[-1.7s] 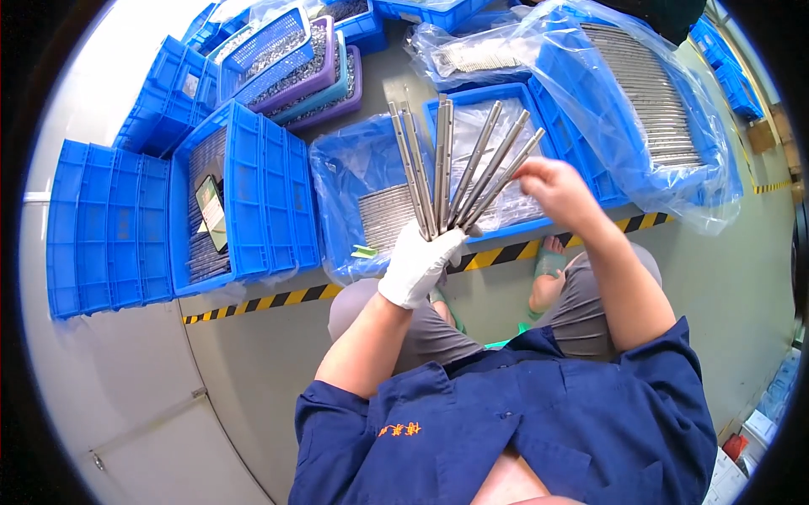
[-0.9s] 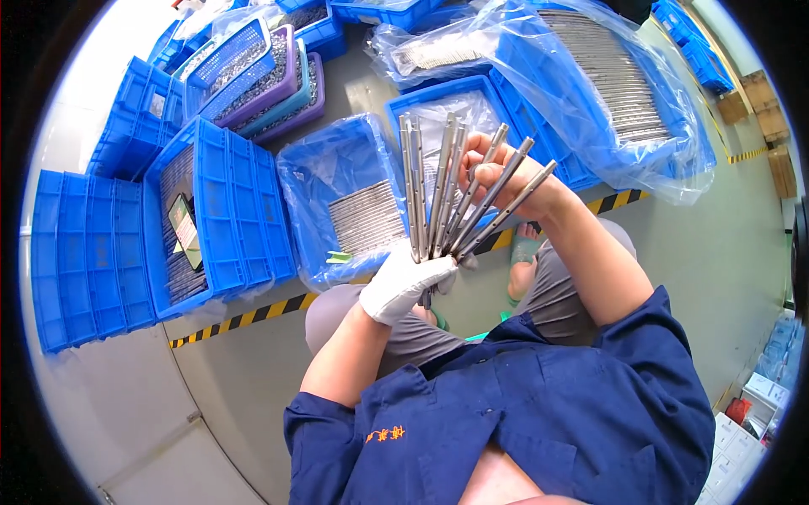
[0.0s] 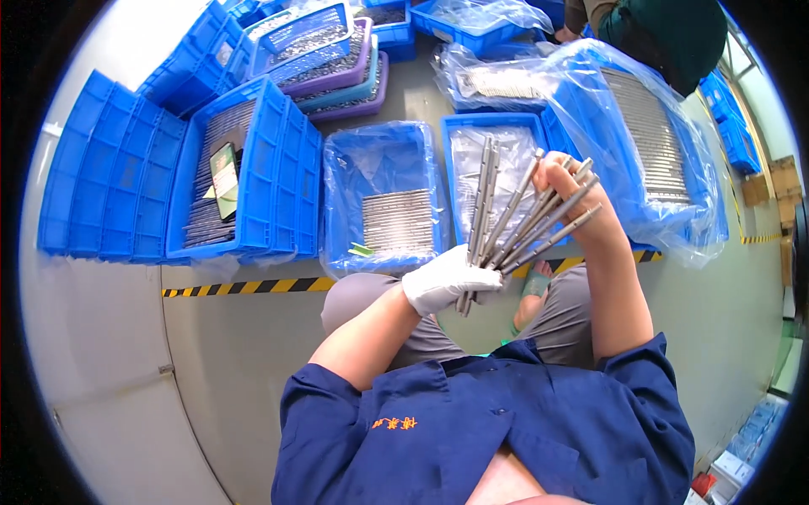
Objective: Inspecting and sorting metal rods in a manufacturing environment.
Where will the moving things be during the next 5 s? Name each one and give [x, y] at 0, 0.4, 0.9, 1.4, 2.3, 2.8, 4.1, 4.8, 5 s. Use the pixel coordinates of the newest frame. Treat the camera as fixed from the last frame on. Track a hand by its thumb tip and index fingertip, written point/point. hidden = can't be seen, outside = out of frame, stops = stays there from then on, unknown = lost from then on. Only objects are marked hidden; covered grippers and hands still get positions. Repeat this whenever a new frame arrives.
bundle of steel rods: [503, 234] [503, 305] [472, 258] [413, 231] [510, 276] [442, 189] [446, 207] [456, 216] [457, 218]
small metal ring gauge: hidden hidden hidden hidden hidden hidden [565, 153] [536, 186] [545, 158]
left hand: [505, 282]/[507, 273] [508, 359]/[516, 336] [475, 284]/[503, 273] [450, 248]/[452, 242] [508, 326]/[528, 312] [457, 218]/[466, 217] [454, 244]/[455, 248] [458, 253]/[458, 255] [457, 256]/[457, 255]
right hand: [546, 161]/[545, 186] [627, 168]/[618, 198] [472, 341]/[486, 332] [490, 336]/[495, 295] [502, 243]/[490, 251] [501, 238]/[473, 231] [569, 163]/[553, 136] [540, 206]/[530, 174] [549, 170]/[536, 151]

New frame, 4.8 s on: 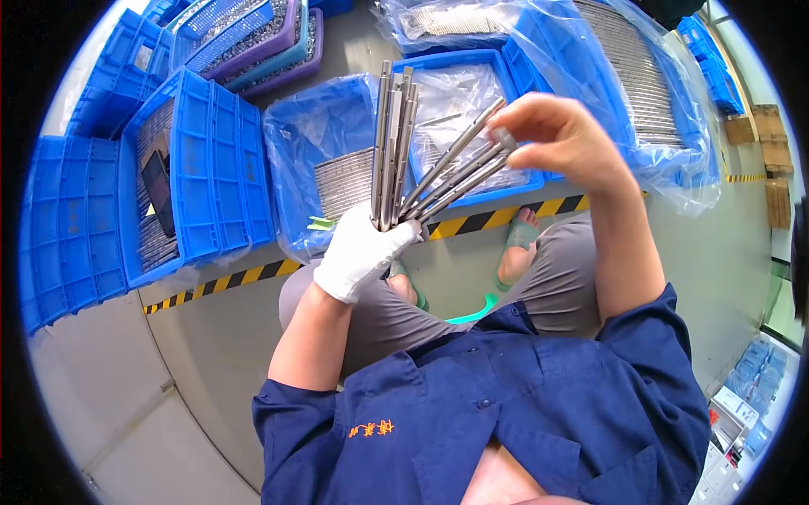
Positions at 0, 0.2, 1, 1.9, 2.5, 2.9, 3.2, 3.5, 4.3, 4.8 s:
bundle of steel rods: [407, 183] [408, 185] [402, 191] [423, 212] [425, 216] [429, 226] [443, 237] [448, 245] [461, 251] [462, 239]
small metal ring gauge: [503, 138] [512, 100] [497, 125] [498, 130] [504, 123] [497, 152] [496, 122] [498, 136] [515, 137] [530, 114]
left hand: [414, 228]/[416, 228] [414, 231]/[415, 229] [409, 222]/[407, 210] [422, 247]/[425, 231] [424, 251]/[426, 246] [426, 254]/[424, 254] [435, 270]/[435, 267] [441, 281]/[443, 271] [454, 286]/[450, 276] [447, 275]/[443, 267]
right hand: [510, 162]/[493, 122] [519, 116]/[499, 93] [498, 138]/[489, 125] [506, 145]/[482, 123] [511, 142]/[489, 113] [504, 180]/[483, 143] [511, 137]/[487, 113] [508, 162]/[483, 130] [519, 160]/[494, 125] [539, 137]/[524, 106]

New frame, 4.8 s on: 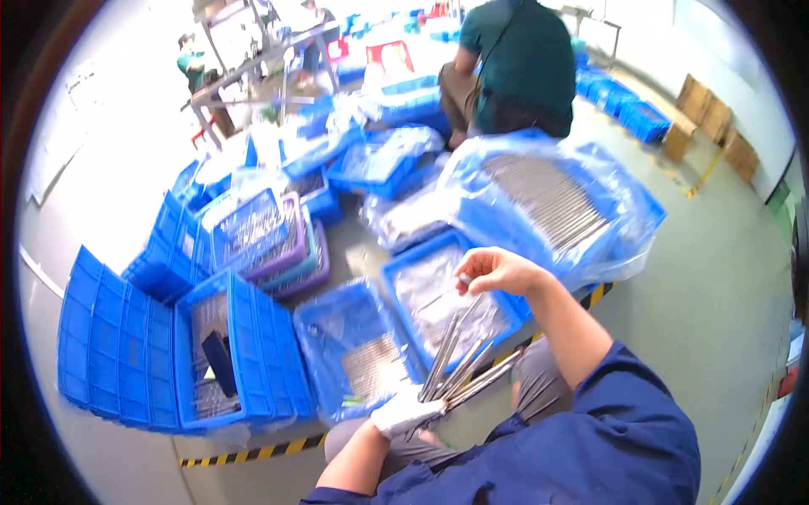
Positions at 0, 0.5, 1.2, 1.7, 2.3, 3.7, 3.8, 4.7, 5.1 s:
bundle of steel rods: [453, 376] [435, 382] [480, 393] [471, 437] [473, 373] [394, 328] [395, 334] [396, 334] [407, 341]
small metal ring gauge: [465, 279] hidden hidden hidden hidden [455, 259] [452, 265] [446, 274] [475, 266]
left hand: [446, 403]/[445, 400] [445, 397]/[447, 401] [373, 327]/[404, 301] [447, 367]/[470, 382] [456, 384]/[503, 389] [409, 359]/[411, 357] [412, 362]/[416, 364] [414, 360]/[419, 368] [416, 363]/[422, 377]
right hand: [475, 291]/[461, 275] [447, 385]/[431, 372] [457, 401]/[452, 398] [448, 426]/[447, 432] [458, 322]/[462, 337] [460, 260]/[442, 248] [459, 261]/[439, 252] [455, 283]/[437, 264] [480, 273]/[462, 257]

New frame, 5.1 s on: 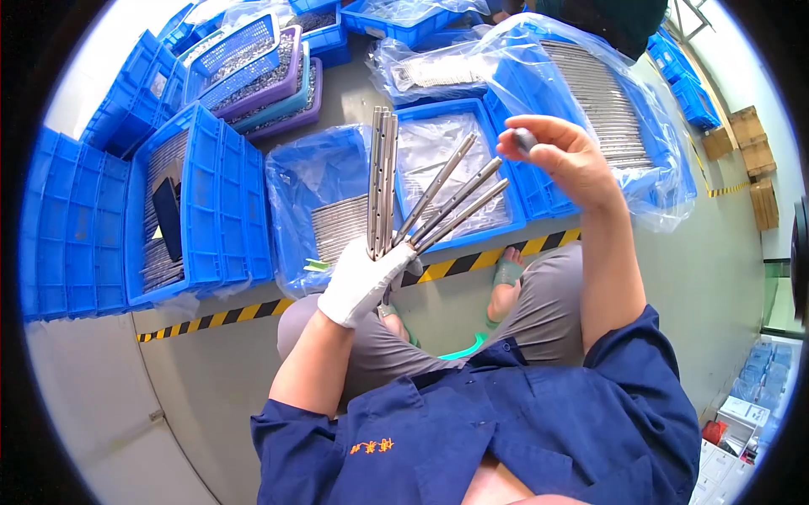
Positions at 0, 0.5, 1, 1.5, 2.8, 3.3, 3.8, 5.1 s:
bundle of steel rods: [402, 215] [406, 221] [400, 224] [401, 209] [409, 226] [404, 221] [429, 245] [440, 248]
small metal ring gauge: [525, 141] [504, 165] [492, 173] [483, 169] [491, 159] [488, 160] [484, 163] [511, 154]
left hand: [410, 247]/[412, 266] [415, 248]/[412, 270] [410, 251]/[409, 272] [410, 243]/[408, 253] [422, 260]/[411, 229] [410, 252]/[410, 231] [425, 284]/[432, 266] [431, 283]/[428, 288]
right hand: [530, 152]/[509, 124] [510, 185]/[491, 152] [493, 193]/[479, 163] [488, 189]/[474, 160] [494, 167]/[484, 162] [490, 168]/[481, 163] [493, 168]/[468, 159] [519, 161]/[494, 145]

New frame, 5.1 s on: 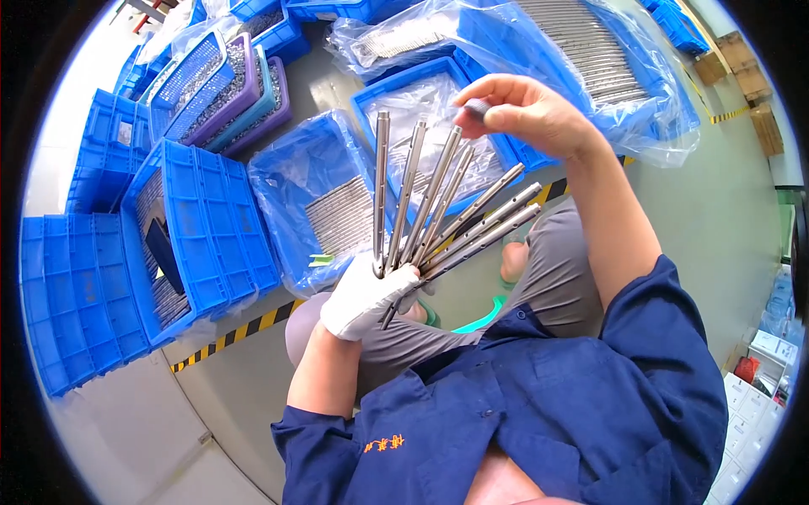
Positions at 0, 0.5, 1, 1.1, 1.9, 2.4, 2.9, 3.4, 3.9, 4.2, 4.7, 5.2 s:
bundle of steel rods: [423, 227] [431, 234] [435, 229] [436, 229] [449, 238] [464, 243] [465, 236] [291, 201] [337, 186] [344, 181] stops
small metal ring gauge: [478, 110] [471, 134] [469, 143] [472, 141] [460, 138] [472, 133] [556, 44] [523, 70] [502, 97] [507, 102] [503, 110] [502, 108]
left hand: [420, 267]/[419, 271] [433, 271]/[436, 274] [432, 273]/[434, 277] [431, 273]/[432, 276] [442, 279]/[443, 281] [456, 285]/[450, 291] [456, 282]/[455, 280] [275, 223]/[274, 220] [314, 190]/[317, 188] [323, 187]/[325, 177] [328, 174]/[332, 166] [330, 171]/[324, 167]
right hand: [487, 117]/[458, 103] [482, 157]/[454, 126] [477, 168]/[452, 137] [483, 152]/[457, 125] [469, 152]/[448, 131] [487, 154]/[452, 128] [567, 41]/[527, 32] [533, 63]/[501, 55] [504, 87]/[496, 89] [507, 92]/[502, 94] [503, 105]/[499, 102] [502, 104]/[498, 100]

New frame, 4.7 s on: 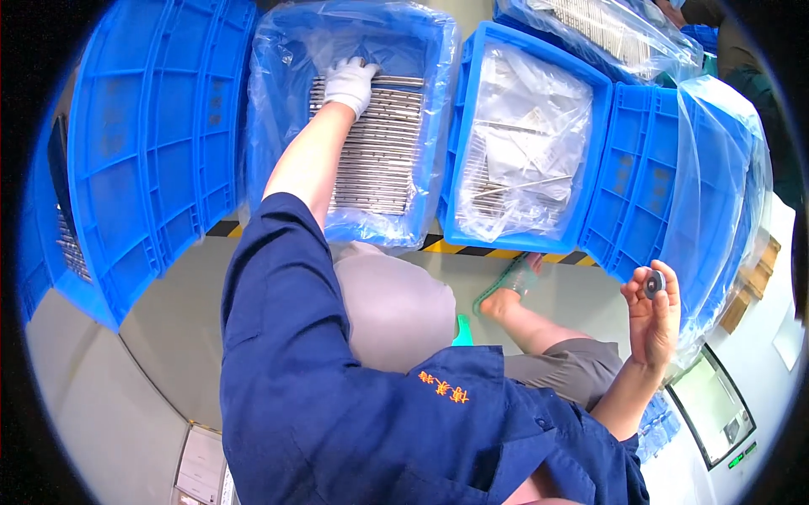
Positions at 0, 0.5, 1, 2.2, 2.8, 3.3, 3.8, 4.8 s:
small metal ring gauge: [654, 284] [656, 285] [657, 296] [698, 391] [700, 367] [698, 373] [698, 371] hidden
bundle of steel rods: hidden hidden hidden hidden [696, 241] [707, 221] [761, 270] [512, 439]
left hand: [364, 78]/[375, 69] [372, 78]/[366, 66] [335, 73]/[319, 74] [683, 260]/[707, 222] [688, 262]/[697, 229] [700, 240]/[700, 225] [768, 280]/[758, 268] [495, 459]/[494, 440]
right hand: [662, 295]/[654, 261] [663, 296]/[656, 262] [659, 307]/[655, 271] [694, 399]/[706, 380] [697, 381]/[702, 356] [694, 385]/[702, 362] [695, 384]/[703, 361] [516, 443]/[505, 430]

